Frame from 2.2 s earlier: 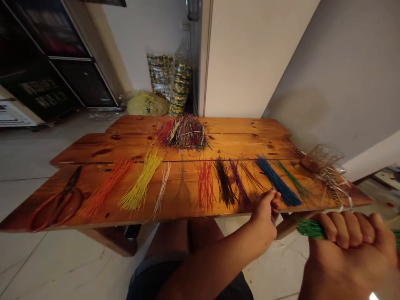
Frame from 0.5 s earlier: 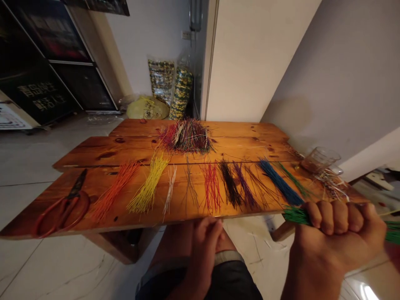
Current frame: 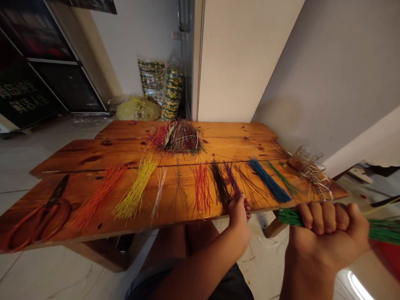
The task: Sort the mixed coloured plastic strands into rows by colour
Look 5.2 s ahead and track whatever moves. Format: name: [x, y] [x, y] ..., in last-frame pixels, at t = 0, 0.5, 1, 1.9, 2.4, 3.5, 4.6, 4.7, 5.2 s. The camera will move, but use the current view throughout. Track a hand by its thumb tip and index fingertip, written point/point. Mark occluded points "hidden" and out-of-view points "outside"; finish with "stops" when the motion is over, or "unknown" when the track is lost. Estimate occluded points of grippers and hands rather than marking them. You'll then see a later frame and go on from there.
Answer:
bundle of green plastic strands: [341, 223] [331, 220] [212, 210] [207, 217] [193, 208] [80, 265] [40, 284] [20, 297] [50, 279]
left hand: [246, 195]/[247, 199] [248, 205]/[260, 215] [219, 201]/[223, 201] [213, 202]/[210, 210] [194, 194]/[200, 204] [90, 236]/[90, 260] [58, 246]/[50, 272] [44, 253]/[36, 280] [66, 244]/[58, 267]
right hand: [347, 208]/[347, 232] [325, 199]/[324, 225] [204, 210]/[212, 220] [208, 212]/[201, 235] [206, 211]/[193, 208] [141, 183]/[128, 189] [116, 185]/[122, 182] [116, 184]/[121, 180] [137, 174]/[141, 171]

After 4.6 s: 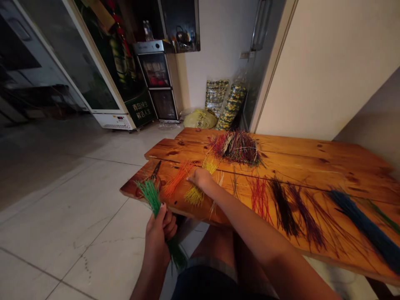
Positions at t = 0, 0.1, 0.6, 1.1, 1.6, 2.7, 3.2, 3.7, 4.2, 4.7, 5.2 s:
bundle of green plastic strands: [162, 222] [156, 224] [166, 221] [188, 218] [215, 230] [202, 222] [231, 220] [248, 218] [248, 222] [252, 231] [256, 234]
left hand: [172, 203]/[165, 217] [166, 204]/[159, 218] [175, 204]/[168, 216] [199, 197]/[195, 204] [237, 221]/[231, 220] [209, 201]/[204, 214] [239, 202]/[235, 210] [253, 200]/[260, 195] [252, 206]/[265, 217] [249, 213]/[262, 219] [245, 213]/[240, 198]
right hand: [189, 175]/[192, 174] [188, 175]/[190, 173] [204, 171]/[206, 170] [230, 186]/[215, 189] [242, 230]/[228, 240] [275, 212]/[263, 221] [342, 206]/[346, 204] [248, 216]/[248, 214] unknown

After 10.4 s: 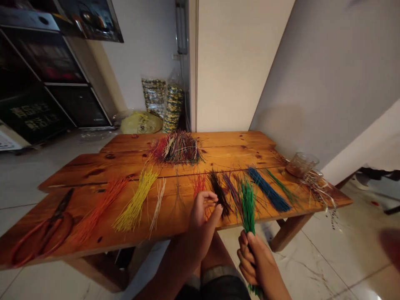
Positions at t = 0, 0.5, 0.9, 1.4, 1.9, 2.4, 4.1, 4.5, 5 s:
bundle of green plastic strands: [250, 235] [224, 231] [224, 233] [217, 245] [219, 249] [216, 255] [298, 275] [284, 266] [250, 249]
left hand: [218, 205]/[217, 200] [211, 212]/[208, 208] [201, 212]/[195, 202] [189, 206]/[190, 208] [181, 199]/[184, 199] [183, 199]/[175, 193] [228, 164]/[228, 164] [226, 165]/[223, 161] [216, 202]/[220, 202]
right hand: [247, 232]/[241, 245] [226, 235]/[226, 255] [226, 246]/[224, 269] [217, 248]/[217, 278] [217, 252]/[220, 282] [216, 255]/[220, 286] [307, 287]/outside [287, 269]/[288, 292] [245, 250]/[244, 267]

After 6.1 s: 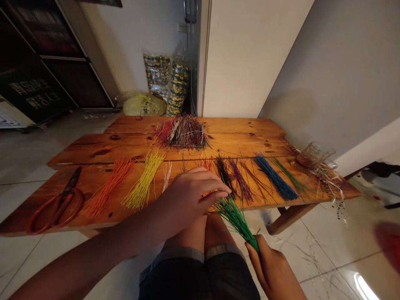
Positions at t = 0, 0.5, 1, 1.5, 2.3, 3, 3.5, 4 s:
bundle of green plastic strands: [250, 239] [243, 249] [265, 261] [320, 244] [259, 204] hidden hidden [259, 190]
left hand: [229, 193]/[234, 196] [221, 210]/[219, 212] [210, 166]/[209, 168] [222, 171]/[221, 173] [239, 191]/[238, 193] [236, 157]/[235, 158] [238, 149]/[236, 149] [233, 178]/[233, 172]
right hand: [245, 248]/[248, 254] [242, 260]/[245, 265] [265, 270]/[263, 273] [311, 249]/[305, 261] [246, 207]/[244, 209] unknown

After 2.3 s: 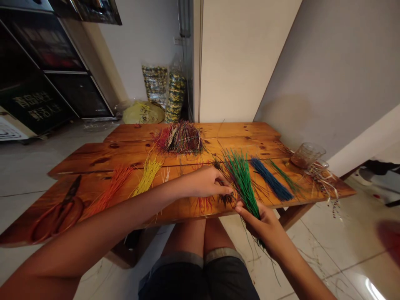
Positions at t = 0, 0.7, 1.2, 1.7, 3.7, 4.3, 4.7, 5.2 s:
bundle of green plastic strands: [251, 204] hidden hidden [252, 191] hidden [209, 205] [215, 205] [223, 202]
left hand: [232, 192]/[231, 194] [232, 160]/[230, 162] [233, 153]/[232, 153] [226, 180]/[227, 175] [162, 157]/[167, 156] [189, 180]/[191, 184] [204, 188]/[201, 189] [210, 182]/[205, 182]

